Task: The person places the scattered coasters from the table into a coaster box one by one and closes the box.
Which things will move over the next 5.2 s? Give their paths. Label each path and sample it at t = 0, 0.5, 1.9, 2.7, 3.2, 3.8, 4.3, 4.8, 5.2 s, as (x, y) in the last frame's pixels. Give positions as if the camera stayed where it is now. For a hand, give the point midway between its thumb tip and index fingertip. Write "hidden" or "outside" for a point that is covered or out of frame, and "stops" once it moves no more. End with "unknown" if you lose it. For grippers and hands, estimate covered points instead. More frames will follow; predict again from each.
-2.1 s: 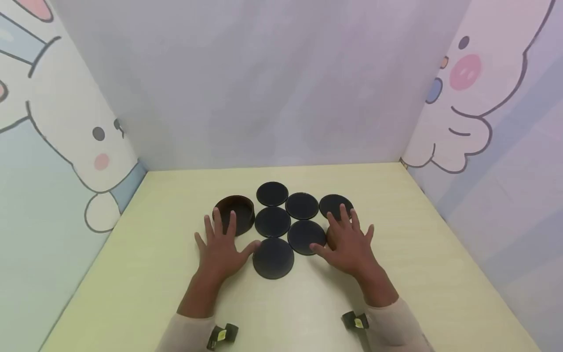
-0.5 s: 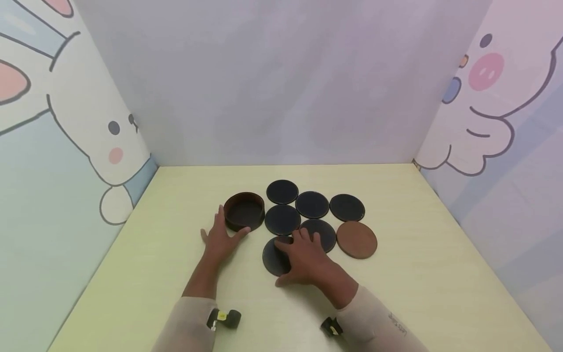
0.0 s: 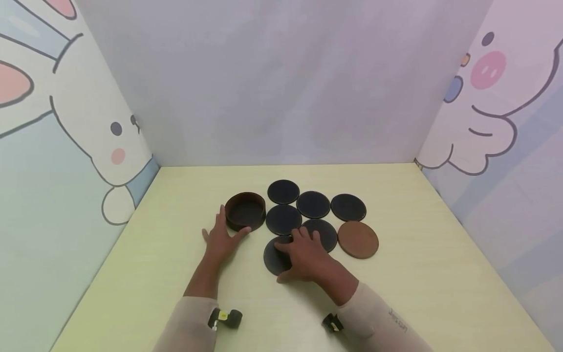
black round coaster: (283, 256) (282, 258) (266, 224) (250, 205) (246, 205) (244, 206) (245, 214) stops
right hand: (275, 267) (274, 267) (259, 229) (242, 207) (238, 205) (237, 207) (240, 201) (249, 197) (259, 199)

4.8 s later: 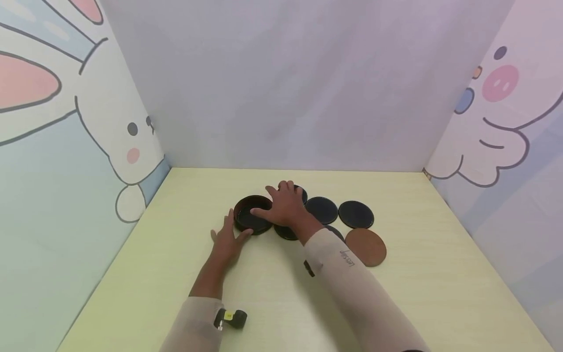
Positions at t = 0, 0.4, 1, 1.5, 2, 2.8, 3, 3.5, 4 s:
black round coaster: (291, 226) (291, 226) (291, 226) (291, 226) (291, 226) (292, 224) (292, 224) (292, 221) (295, 212)
right hand: (258, 200) (268, 202) (276, 207) (275, 220) (279, 223) (279, 222) (279, 221) (279, 217) (283, 209)

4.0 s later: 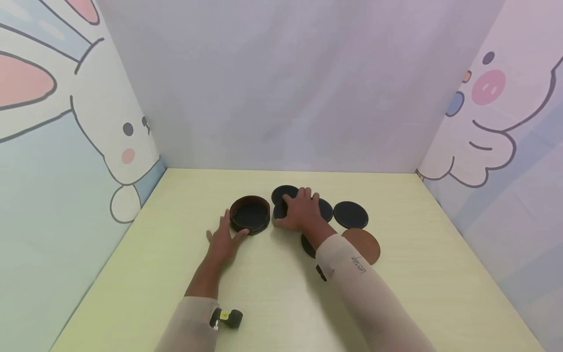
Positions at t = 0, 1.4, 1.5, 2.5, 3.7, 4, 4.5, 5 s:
black round coaster: (290, 212) (261, 203) (259, 204) (250, 216) stops
right hand: (279, 209) (251, 200) (250, 201) (244, 199) (274, 187) (278, 189) (281, 195) (279, 196)

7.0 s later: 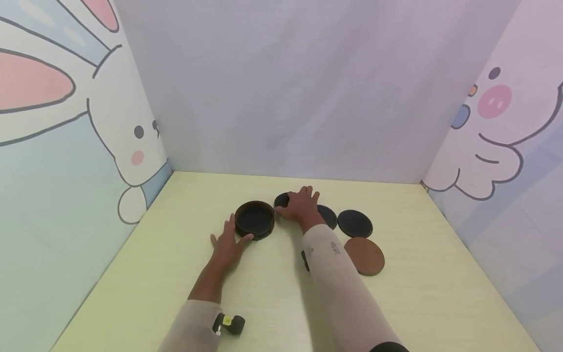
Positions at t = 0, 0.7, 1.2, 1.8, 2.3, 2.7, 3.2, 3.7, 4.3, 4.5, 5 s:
black round coaster: (289, 204) (290, 199) (280, 197) (264, 204) (255, 213) (253, 214) (255, 218) stops
right hand: (281, 202) (283, 197) (273, 196) (257, 204) (249, 214) (248, 214) (252, 207) (263, 200) (283, 195) (290, 196) (303, 203)

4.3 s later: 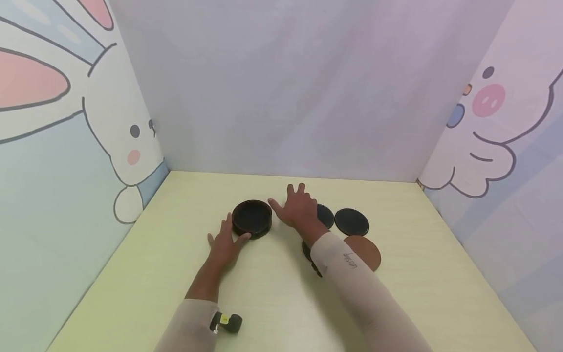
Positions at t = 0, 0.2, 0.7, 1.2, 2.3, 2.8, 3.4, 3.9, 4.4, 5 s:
black round coaster: (318, 217) (318, 217) (318, 217) (318, 217) (317, 217) (318, 217) (318, 216) (317, 216) (314, 214) (307, 210)
right hand: (280, 194) (287, 195) (300, 202) (303, 207) (308, 216) (309, 217) (309, 216) (308, 216) (307, 212) (301, 209)

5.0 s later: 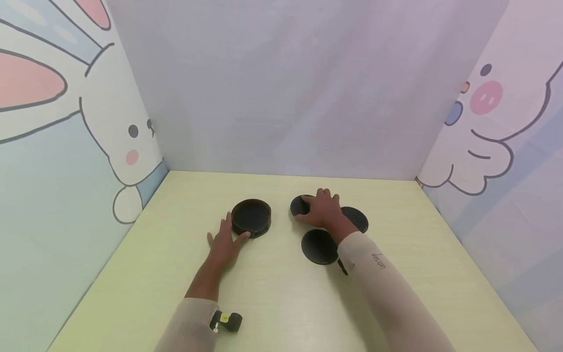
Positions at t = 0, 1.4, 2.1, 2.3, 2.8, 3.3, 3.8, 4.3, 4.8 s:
black round coaster: (306, 208) (282, 202) (263, 206) (256, 210) (250, 214) stops
right hand: (299, 207) (275, 203) (257, 208) (251, 211) (245, 215) (248, 211) (262, 210) (277, 219) (288, 234)

